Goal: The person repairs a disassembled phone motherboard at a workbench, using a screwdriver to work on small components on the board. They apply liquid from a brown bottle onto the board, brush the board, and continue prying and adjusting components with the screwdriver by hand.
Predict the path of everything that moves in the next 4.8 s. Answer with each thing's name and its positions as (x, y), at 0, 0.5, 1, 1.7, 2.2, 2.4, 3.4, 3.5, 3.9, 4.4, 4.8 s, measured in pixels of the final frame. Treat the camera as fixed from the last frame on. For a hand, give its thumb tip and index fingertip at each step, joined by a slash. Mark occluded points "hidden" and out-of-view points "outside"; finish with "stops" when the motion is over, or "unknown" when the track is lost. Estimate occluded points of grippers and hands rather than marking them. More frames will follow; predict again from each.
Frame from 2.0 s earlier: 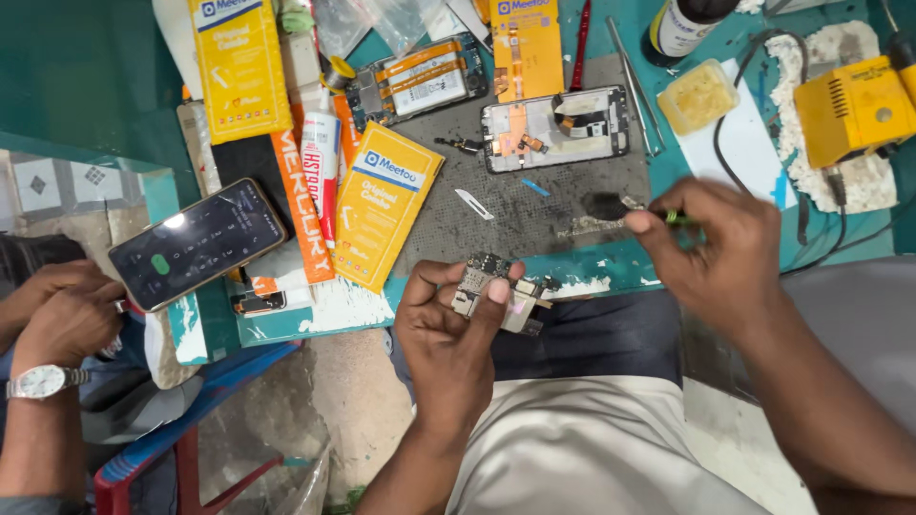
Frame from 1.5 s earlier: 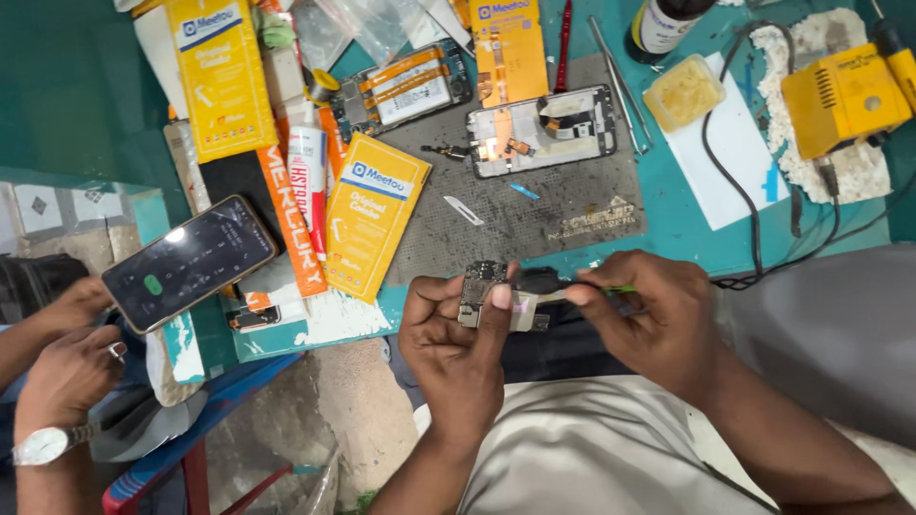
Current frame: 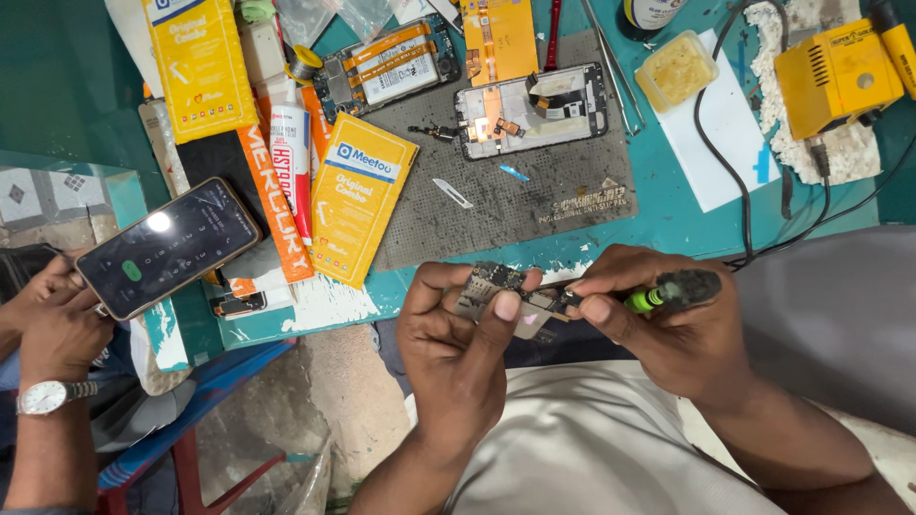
phone motherboard: (515, 302) (512, 297) (510, 295) (503, 303) (491, 281) (488, 279) (442, 271) (459, 272) (492, 268) (496, 275) (498, 275)
green and black toothbrush: (644, 300) (639, 289) (629, 297) (623, 300) (613, 276) (613, 278) (555, 150) stops
brown bottle: (650, 11) (650, 11) (650, 11) (650, 11) (650, 11) (650, 11) (650, 11) outside (598, 86) (635, 148) (644, 146)
left hand: (508, 297)/(477, 272) (553, 312)/(504, 259) (556, 311)/(510, 266) (549, 311)/(503, 272) (522, 284)/(494, 230) (521, 283)/(493, 233) (462, 292)/(420, 231) (471, 294)/(428, 223) (505, 294)/(461, 205) (510, 300)/(468, 212) (514, 299)/(471, 214)
right hand: (588, 306)/(579, 290) (589, 292)/(584, 281) (581, 304)/(579, 287) (579, 315)/(579, 292) (575, 268)/(600, 283) (576, 270)/(598, 280) (631, 22)/outside (620, 12)/outside (627, 125)/(628, 112) (618, 184)/(589, 204) (621, 190)/(587, 209)

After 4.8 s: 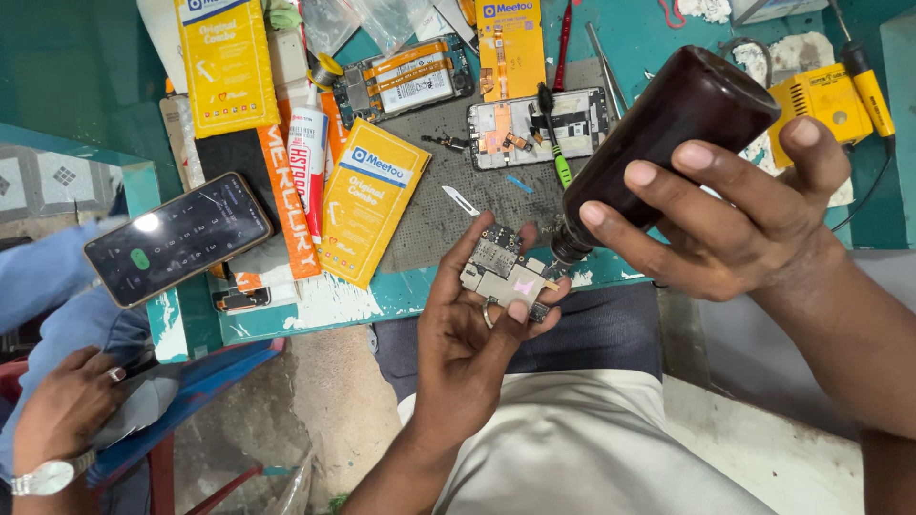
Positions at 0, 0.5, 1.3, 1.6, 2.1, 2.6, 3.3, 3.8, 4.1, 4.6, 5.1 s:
phone motherboard: (508, 275) (484, 261) (491, 255) (493, 248) (478, 253) (471, 267) (470, 261) (484, 265) (486, 258) (488, 251) (457, 254)
green and black toothbrush: (561, 164) (561, 164) (561, 164) (561, 164) (561, 164) (561, 164) (621, 173) (584, 256) (616, 242) (578, 277) (554, 295)
brown bottle: (664, 146) (671, 159) (645, 182) (641, 190) (681, 45) (638, 14) (635, 27) stops
left hand: (524, 297)/(484, 217) (497, 282)/(454, 212) (501, 275)/(456, 209) (502, 270)/(458, 205) (485, 273)/(452, 217) (476, 273)/(471, 249) (474, 269)/(469, 227) (490, 272)/(486, 233) (494, 268)/(485, 226) (500, 261)/(488, 216) (478, 271)/(461, 224)
right hand: (624, 202)/(594, 216) (639, 207)/(603, 219) (596, 258)/(570, 243) (593, 261)/(565, 244) (665, 97)/(674, 50) (637, 18)/outside (634, 186)/(611, 194) (550, 255)/(596, 271) (588, 238)/(595, 187) (564, 275)/(547, 236) (547, 302)/(531, 260)

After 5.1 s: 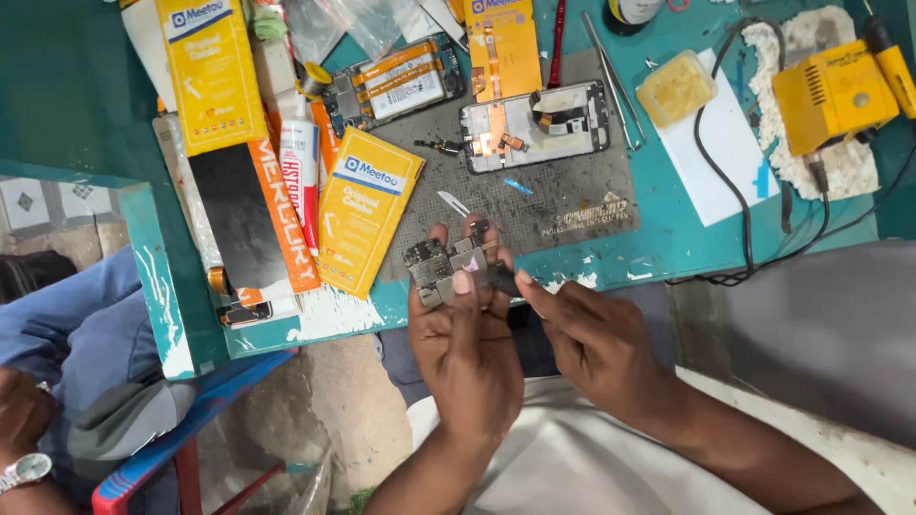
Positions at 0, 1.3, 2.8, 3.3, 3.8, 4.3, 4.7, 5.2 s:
phone motherboard: (449, 266) (480, 288) (516, 275) (526, 284) (514, 286) (508, 284) (509, 288) (494, 288)
green and black toothbrush: (551, 306) (560, 308) (658, 221) (646, 232) (659, 214) (692, 190) (624, 218) (636, 206)
left hand: (471, 284)/(453, 234) (492, 297)/(465, 248) (529, 286)/(529, 235) (535, 293)/(537, 244) (529, 295)/(527, 249) (518, 296)/(515, 249) (517, 297)/(510, 248) (504, 300)/(492, 247)
right hand: (547, 311)/(526, 270) (549, 299)/(534, 265) (568, 306)/(604, 275) (568, 335)/(606, 297) (574, 324)/(614, 286) (588, 294)/(630, 257) (563, 284)/(607, 262) (559, 250)/(604, 232)

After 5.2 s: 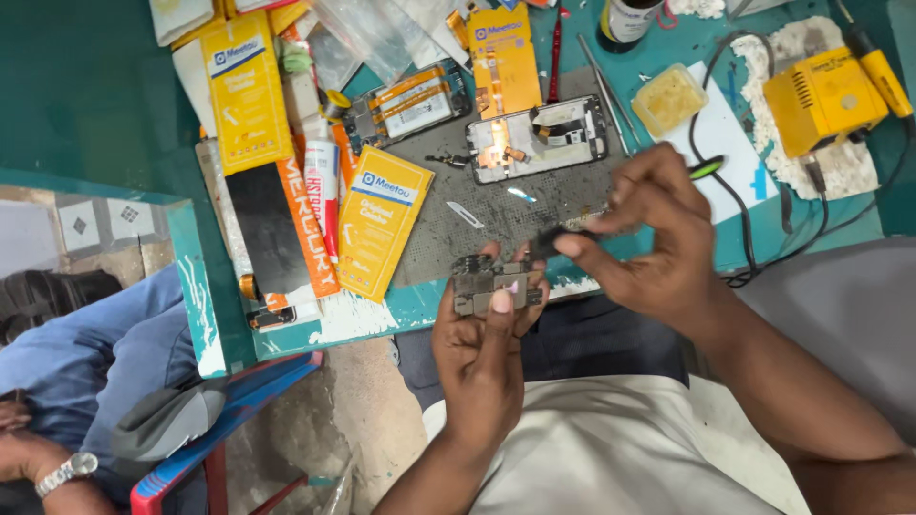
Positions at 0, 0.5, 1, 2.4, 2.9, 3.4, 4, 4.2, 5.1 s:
phone motherboard: (494, 285) (500, 288) (492, 284) (439, 318) (440, 323) (449, 318) (456, 310) (465, 301) (514, 249)
green and black toothbrush: (630, 207) (663, 181) (664, 191) (631, 119) stops
yellow-handled soldering iron: (875, 63) (875, 63) (875, 63) (875, 63) (875, 63) (875, 63) (891, 72) outside hidden
left hand: (502, 295)/(493, 248) (507, 296)/(499, 251) (500, 292)/(492, 246) (446, 321)/(442, 291) (448, 329)/(443, 299) (457, 323)/(454, 297) (450, 314)/(453, 284) (346, 340)/(350, 297) (519, 251)/(506, 235)
right hand: (553, 248)/(594, 230) (566, 233)/(616, 222) (565, 252)/(613, 238) outside/(878, 162) outside/(881, 146) outside/(870, 133) outside/(906, 102) outside unknown

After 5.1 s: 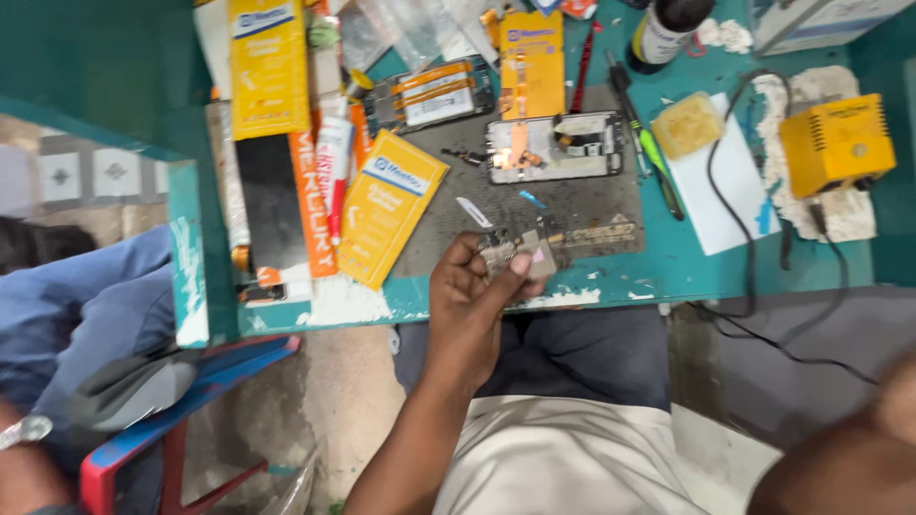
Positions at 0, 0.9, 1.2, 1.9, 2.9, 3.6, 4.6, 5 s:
phone motherboard: (515, 257) (524, 248) (527, 266) (558, 283) (550, 280) (549, 273) (551, 245) (552, 247)
yellow-handled soldering iron: hidden hidden (831, 371) (684, 388) (673, 364) (830, 355) (665, 367) (661, 350)
left hand: (521, 261)/(509, 242) (522, 258)/(522, 224) (532, 277)/(516, 242) (544, 309)/(522, 247) (532, 304)/(516, 246) (533, 295)/(514, 239) (521, 265)/(514, 220) (515, 267)/(515, 226)

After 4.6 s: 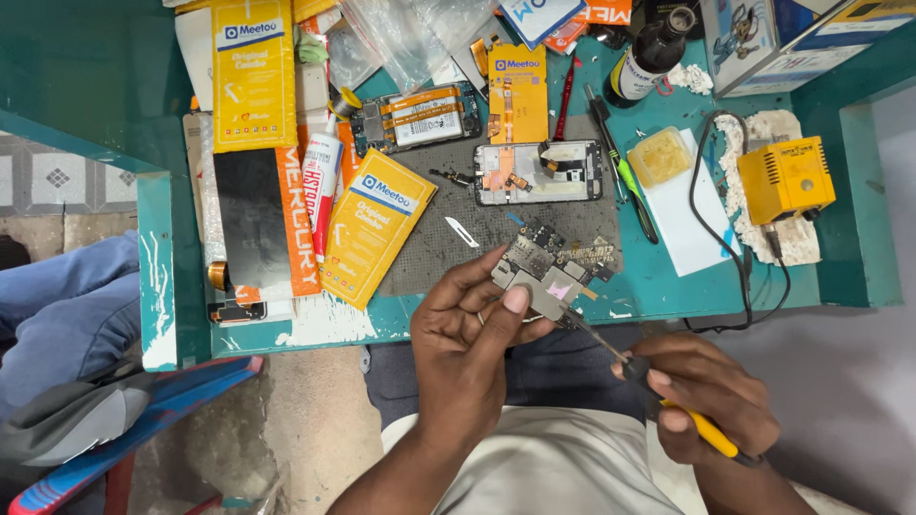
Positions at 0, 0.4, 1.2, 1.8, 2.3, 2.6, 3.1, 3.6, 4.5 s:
phone motherboard: (547, 275) (548, 277) (551, 289) (549, 290) (536, 286) (521, 291) (491, 305) (503, 325) (507, 327)
yellow-handled soldering iron: (664, 395) (660, 379) (686, 368) (670, 361) (650, 359) (663, 372) (676, 367) (636, 372) (636, 373)
left hand: (518, 294)/(510, 249) (512, 295)/(510, 255) (510, 303)/(512, 262) (510, 305)/(512, 264) (499, 301)/(500, 261) (496, 302)/(487, 259) (508, 311)/(490, 282) (523, 339)/(502, 305) (528, 348)/(507, 312)
right hand: (664, 407)/(662, 373) (666, 390)/(652, 357) (702, 393)/(682, 346) (677, 378)/(663, 339) (651, 367)/(642, 334) (676, 388)/(664, 347) (702, 396)/(675, 352) (663, 394)/(630, 358) (654, 396)/(631, 362)

